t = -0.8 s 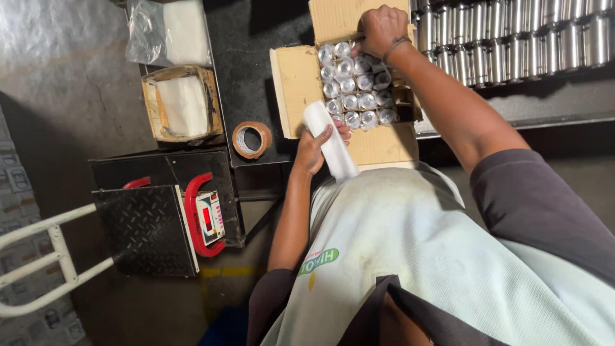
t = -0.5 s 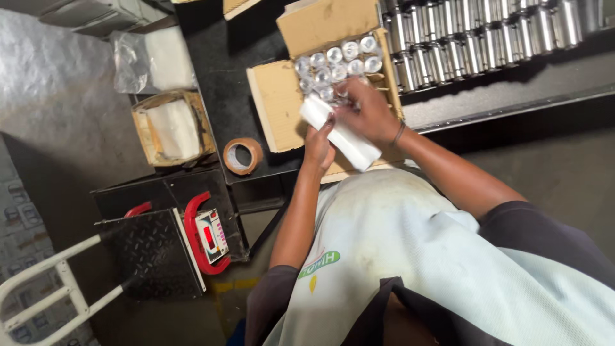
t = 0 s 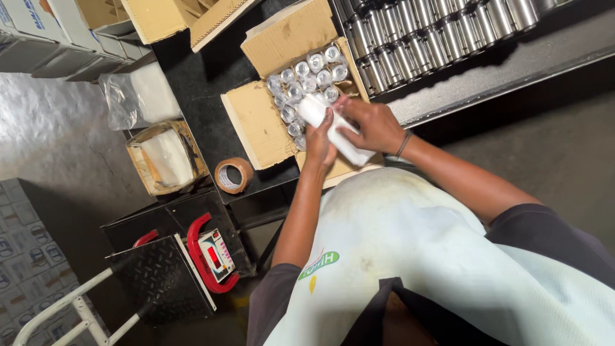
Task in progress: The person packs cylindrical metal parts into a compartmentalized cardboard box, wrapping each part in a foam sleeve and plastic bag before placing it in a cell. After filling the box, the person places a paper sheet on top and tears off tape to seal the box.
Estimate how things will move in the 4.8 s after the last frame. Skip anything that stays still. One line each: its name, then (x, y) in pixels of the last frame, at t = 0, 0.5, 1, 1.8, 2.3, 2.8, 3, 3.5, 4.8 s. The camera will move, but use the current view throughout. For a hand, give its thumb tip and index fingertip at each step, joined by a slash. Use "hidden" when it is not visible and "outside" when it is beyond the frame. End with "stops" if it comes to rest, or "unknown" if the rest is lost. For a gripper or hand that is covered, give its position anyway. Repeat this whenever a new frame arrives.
white bundle of plastic bags: (334, 130) (353, 122) (330, 108) (320, 148) (340, 131) (326, 109) (332, 112) (336, 135) (322, 158)
steel cylinder: hidden hidden (442, 49) (366, 114) (366, 118) stops
steel cylinder: hidden hidden hidden hidden hidden hidden (486, 23) (354, 128) (367, 101)
clear plastic bag: hidden (373, 117) (352, 93) (366, 114) (366, 118) stops
clear plastic bag: hidden hidden hidden hidden (369, 106) (347, 107) (355, 112) (352, 128) (367, 101)
left hand: (333, 110)/(335, 99) (367, 106)/(364, 98) (345, 105)/(342, 110) (321, 126)/(324, 122) (345, 109)/(346, 102) (342, 108)/(337, 106) (344, 108)/(340, 114) (348, 118)/(350, 117) (320, 132)/(321, 134)
right hand: (344, 114)/(348, 104) (367, 118)/(359, 98) (458, 51)/(450, 60) (366, 124)/(361, 105) (370, 93)/(373, 98) (460, 54)/(495, 21) (469, 42)/(483, 49) (363, 126)/(358, 110) (367, 112)/(360, 94)

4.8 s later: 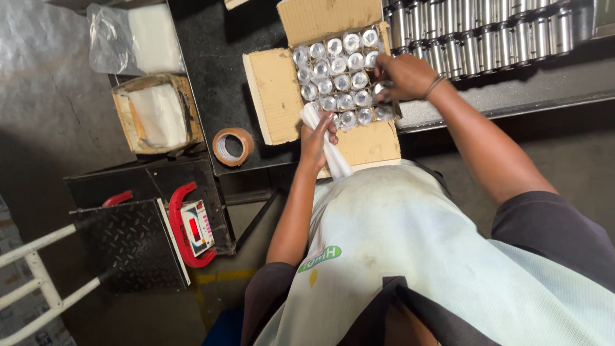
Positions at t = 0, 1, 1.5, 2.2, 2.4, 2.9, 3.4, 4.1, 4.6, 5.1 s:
cardboard box with dividers: (343, 81) (343, 81) (343, 81) (343, 81) (343, 81) (335, 86) (325, 115) (321, 136) (329, 135) (323, 136)
white bundle of plastic bags: (327, 141) (383, 99) (358, 99) (327, 140) (316, 148) (302, 154) (278, 171) (260, 161) (289, 144) (297, 137)
steel cylinder: hidden hidden (551, 40) (386, 107) (387, 80) (377, 79) (377, 79) hidden hidden hidden
clear plastic bag: hidden (397, 115) (385, 98) (380, 108) (385, 82) (377, 79) (377, 79) hidden hidden hidden
left hand: (331, 114)/(331, 116) (391, 100)/(387, 98) (370, 97)/(364, 103) (336, 113)/(341, 121) (327, 127)/(330, 133) (317, 156)/(308, 142) (295, 149)/(289, 155) (294, 138)/(278, 126) (295, 128)/(287, 105) (309, 127)/(304, 104)
right hand: (381, 103)/(376, 83) (395, 115)/(397, 91) (542, 44)/(557, 46) (384, 116)/(384, 102) (382, 92)/(383, 74) (395, 93)/(392, 98) (363, 152)/(368, 149) (330, 186)/(337, 142) (338, 175)/(333, 141) (358, 163)/(371, 116)

